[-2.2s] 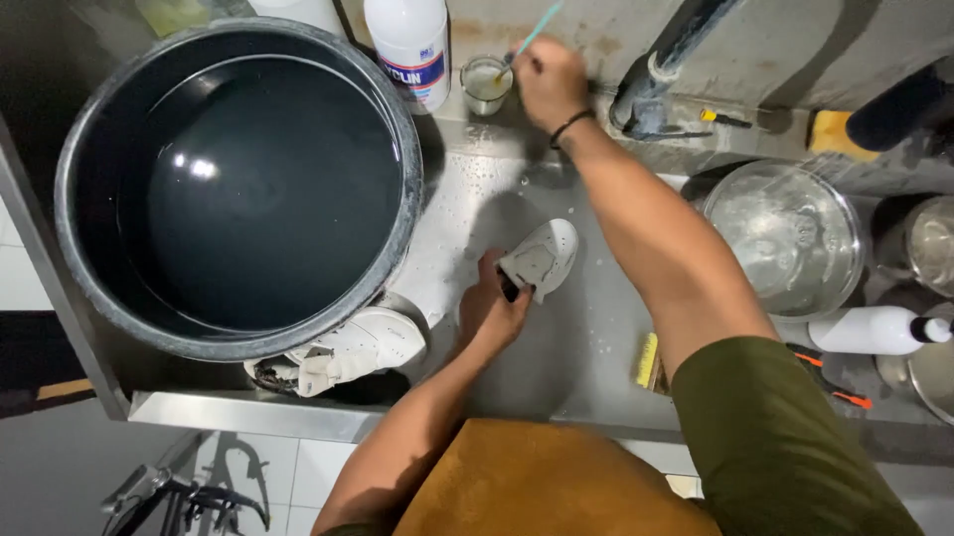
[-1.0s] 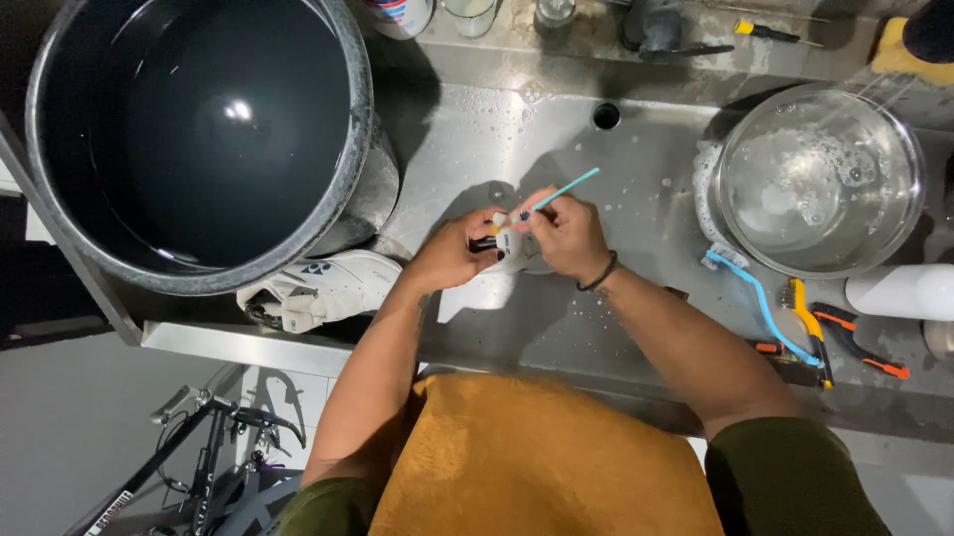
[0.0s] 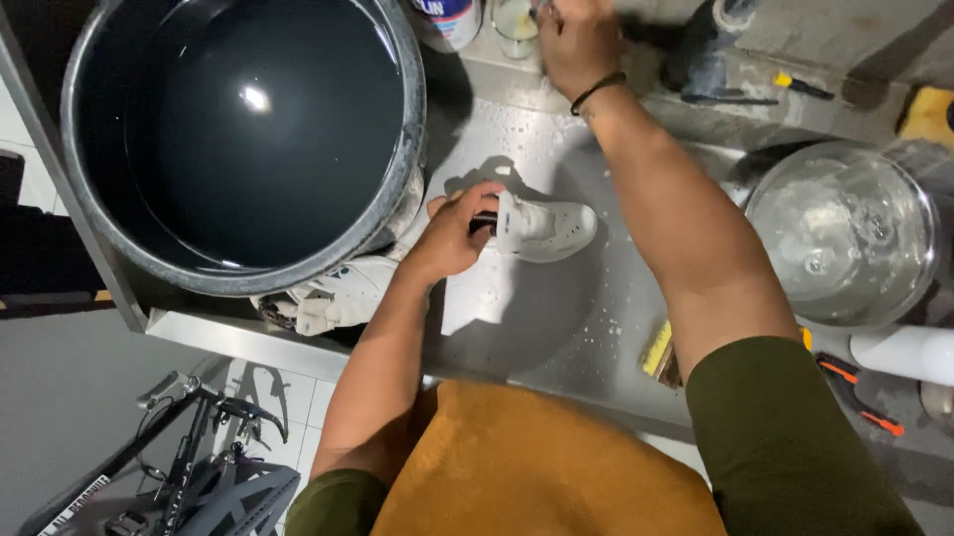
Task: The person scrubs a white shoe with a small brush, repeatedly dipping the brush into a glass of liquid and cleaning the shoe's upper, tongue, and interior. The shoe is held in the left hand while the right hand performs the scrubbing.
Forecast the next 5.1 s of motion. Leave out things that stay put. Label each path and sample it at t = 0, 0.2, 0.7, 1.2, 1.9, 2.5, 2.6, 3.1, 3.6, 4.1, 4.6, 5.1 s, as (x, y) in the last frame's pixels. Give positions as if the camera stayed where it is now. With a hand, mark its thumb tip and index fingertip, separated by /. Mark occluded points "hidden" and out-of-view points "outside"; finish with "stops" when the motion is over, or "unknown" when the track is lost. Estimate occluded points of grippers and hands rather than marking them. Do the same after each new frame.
white sneaker: (522, 228) (523, 229) (518, 235) (519, 231) (523, 216) stops
small teal-handled paintbrush: (538, 10) (569, 23) (552, 220) (550, 250) outside (575, 158) (564, 192) (562, 218) (558, 222) (586, 191) outside (564, 201)
left hand: (483, 230)/(502, 192) (490, 235)/(500, 196) (497, 239)/(501, 194) (496, 238)/(499, 193) (490, 208)/(500, 192) (486, 213)/(488, 188) (491, 215)/(491, 189) (495, 216)/(490, 193) (493, 206)/(488, 193) (492, 207)/(488, 194) (484, 220)/(493, 186) (493, 212)/(490, 182)
right hand: (552, 5)/(565, 27) (574, 23)/(574, 25) (538, 215)/(531, 220) (540, 241)/(528, 249) (551, 18)/(529, 17) (558, 172)/(558, 168) (549, 197)/(546, 196) (544, 219)/(541, 223) (548, 218)/(542, 225) (578, 189)/(570, 195) (558, 9)/outside (553, 202)/(551, 201)

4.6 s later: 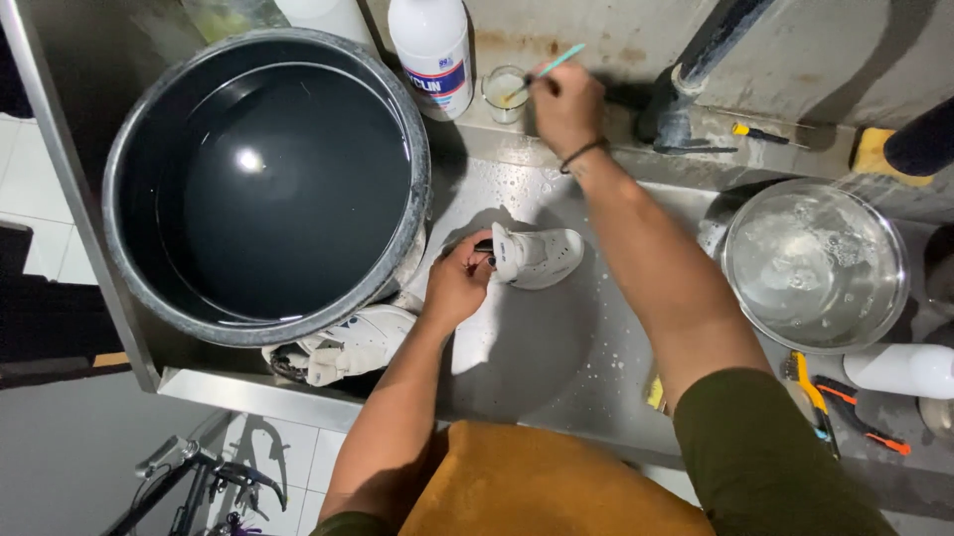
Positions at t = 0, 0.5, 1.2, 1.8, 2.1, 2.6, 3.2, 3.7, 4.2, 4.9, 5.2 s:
small teal-handled paintbrush: (543, 71) (558, 244) (569, 242) (561, 256) (593, 151) (590, 117) (565, 232) (560, 235) (569, 240) (538, 82) (589, 167)
left hand: (485, 264)/(492, 233) (493, 256)/(489, 229) (491, 259)/(491, 233) (495, 252)/(492, 229) (495, 254)/(492, 232) (498, 258)/(491, 230) (505, 267)/(498, 246) (508, 289)/(504, 261) (510, 302)/(504, 267) (502, 270)/(505, 248) (500, 269)/(507, 250)
right hand: (541, 80)/(531, 71) (548, 244)/(547, 244) (558, 244)/(556, 245) (551, 253)/(549, 258) (562, 154)/(558, 149) (575, 120)/(572, 120) (562, 232)/(555, 230) (554, 235)/(546, 234) (566, 240)/(559, 240) (534, 87)/(529, 95) (574, 171)/(572, 169)

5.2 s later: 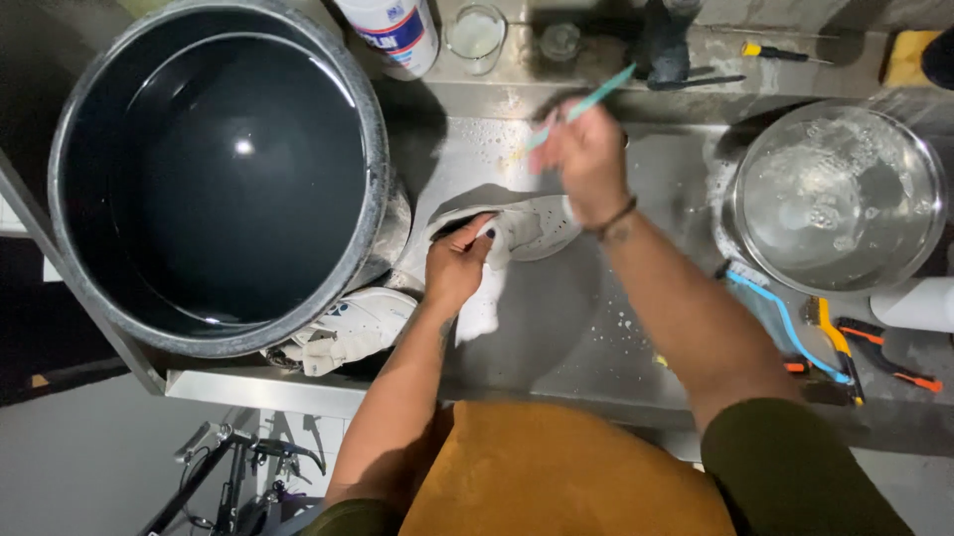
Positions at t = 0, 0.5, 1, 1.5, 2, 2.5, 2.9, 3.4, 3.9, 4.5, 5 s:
small teal-handled paintbrush: (571, 115) (547, 189) (576, 128) (526, 30) (534, 219) (544, 222) (533, 235) (536, 235) (538, 35) (569, 195) (567, 221)
left hand: (487, 237)/(493, 216) (489, 238)/(489, 221) (487, 231)/(488, 217) (478, 218)/(481, 206) stops
right hand: (555, 121)/(552, 119) (542, 187)/(537, 190) (560, 134)/(560, 130) (524, 33)/(519, 26) (536, 219)/(520, 223) (541, 214)/(528, 226) (530, 231)/(515, 243) (530, 230)/(518, 241) (525, 34)/(518, 29) (564, 196)/(559, 199) (560, 219)/(550, 228)

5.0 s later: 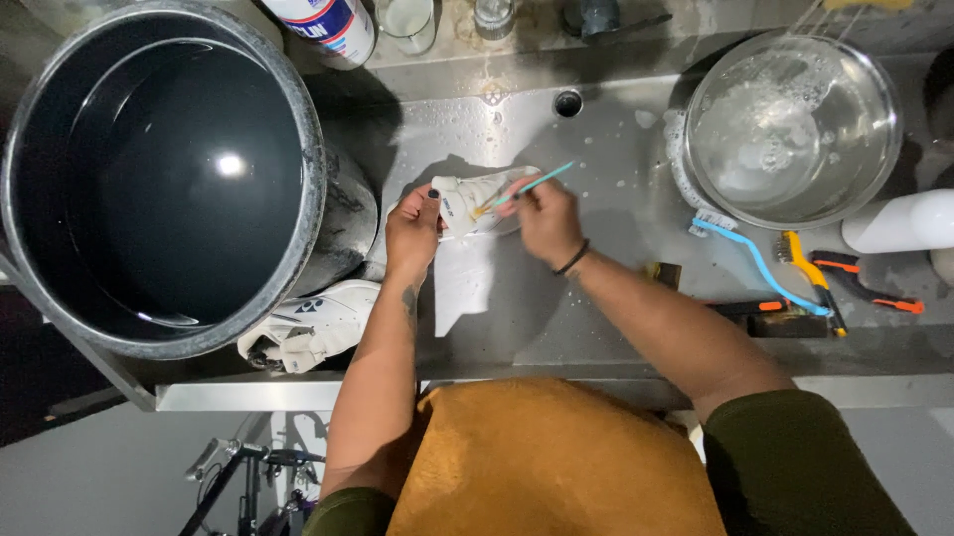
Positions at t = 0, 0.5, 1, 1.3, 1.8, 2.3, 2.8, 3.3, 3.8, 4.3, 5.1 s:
white sneaker: (470, 204) (467, 215) (467, 217) (465, 213) (470, 202) (473, 202) (474, 202) (476, 202) (476, 200) (470, 202) (480, 223)
small teal-handled paintbrush: (523, 189) (532, 177) (514, 92) outside (494, 116) (487, 151) (520, 173) (514, 166) (502, 217) (544, 100) (540, 181)
left hand: (432, 194)/(445, 187) (437, 237)/(450, 232) (448, 241)/(452, 226) (431, 243)/(448, 216) (489, 210)/(465, 186) (491, 211)/(461, 183) (492, 213)/(462, 180) (488, 221)/(460, 176) (482, 228)/(463, 177) (493, 225)/(462, 175) (483, 250)/(485, 200)
right hand: (516, 188)/(507, 199) (530, 182)/(521, 181) (504, 98)/(512, 120) outside (488, 127)/(478, 137) (482, 158)/(475, 162) (515, 168)/(507, 177) (512, 163)/(502, 177) (508, 209)/(500, 222) (540, 106)/(526, 113) (527, 183)/(528, 189)

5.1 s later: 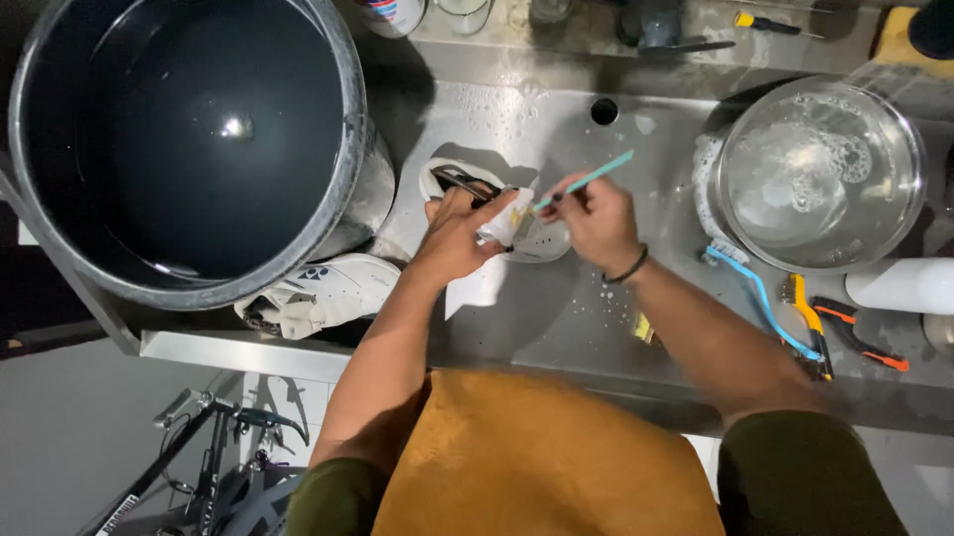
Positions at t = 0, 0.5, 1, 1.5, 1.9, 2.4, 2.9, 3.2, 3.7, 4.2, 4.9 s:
small teal-handled paintbrush: (572, 186) (560, 221) (584, 191) (577, 205) (558, 227) outside (583, 74) (582, 162) (587, 173) (566, 155) outside
left hand: (499, 244)/(510, 195) (495, 248)/(506, 199) (490, 237)/(503, 198) (487, 233)/(502, 200) (490, 234)/(504, 200) (488, 230)/(503, 195) (489, 234)/(509, 195) (495, 241)/(504, 200) (494, 237)/(504, 203) (497, 235)/(507, 207) (490, 191)/(466, 189)
right hand: (560, 186)/(558, 191) (553, 221)/(546, 228) (576, 186)/(568, 194) (570, 203)/(560, 209) (544, 223)/(541, 232) outside (572, 80)/(560, 84) (577, 170)/(570, 169) (579, 170)/(575, 181) (561, 161)/(553, 164) outside

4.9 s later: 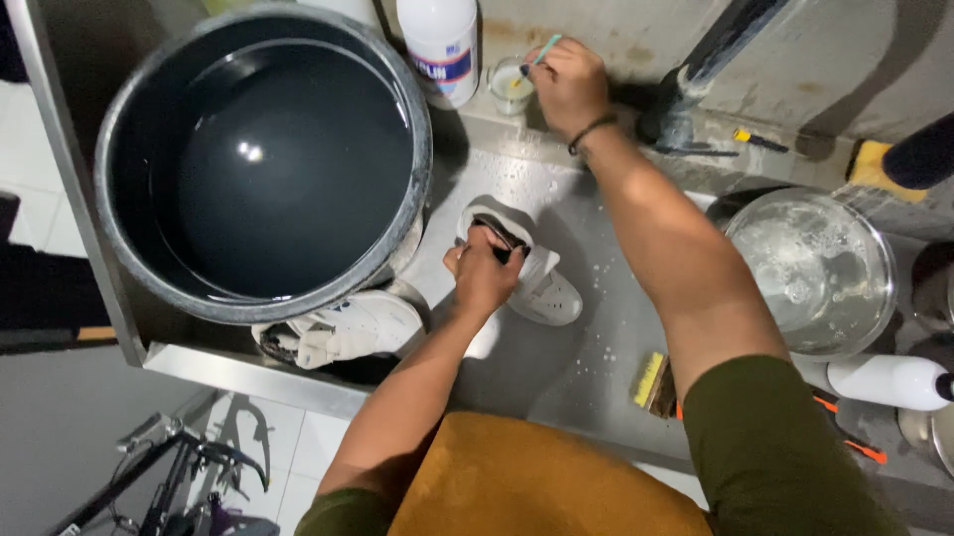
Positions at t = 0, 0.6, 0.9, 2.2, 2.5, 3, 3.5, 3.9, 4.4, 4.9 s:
white sneaker: (523, 268) (496, 292) (496, 297) (494, 292) (491, 286) (515, 269) (519, 273) stops
small teal-handled paintbrush: (535, 61) (575, 235) (548, 230) (581, 167) (553, 67) (565, 189) (539, 238) (543, 239) (548, 234) (560, 223)
left hand: (516, 251)/(494, 246) (505, 274)/(510, 243) (518, 280)/(517, 252) (513, 279)/(513, 250) (493, 266)/(507, 242) (506, 246)/(493, 231) (511, 246)/(497, 231) (514, 250)/(500, 233) (518, 253)/(505, 237) (521, 257)/(509, 242)
right hand: (529, 62)/(534, 75) (563, 233)/(559, 241) (547, 230)/(539, 232) (572, 175)/(560, 178) (546, 73)/(538, 65) (545, 195)/(543, 203) (527, 232)/(521, 247) (532, 234)/(525, 248) (534, 231)/(529, 242) (555, 217)/(540, 230)

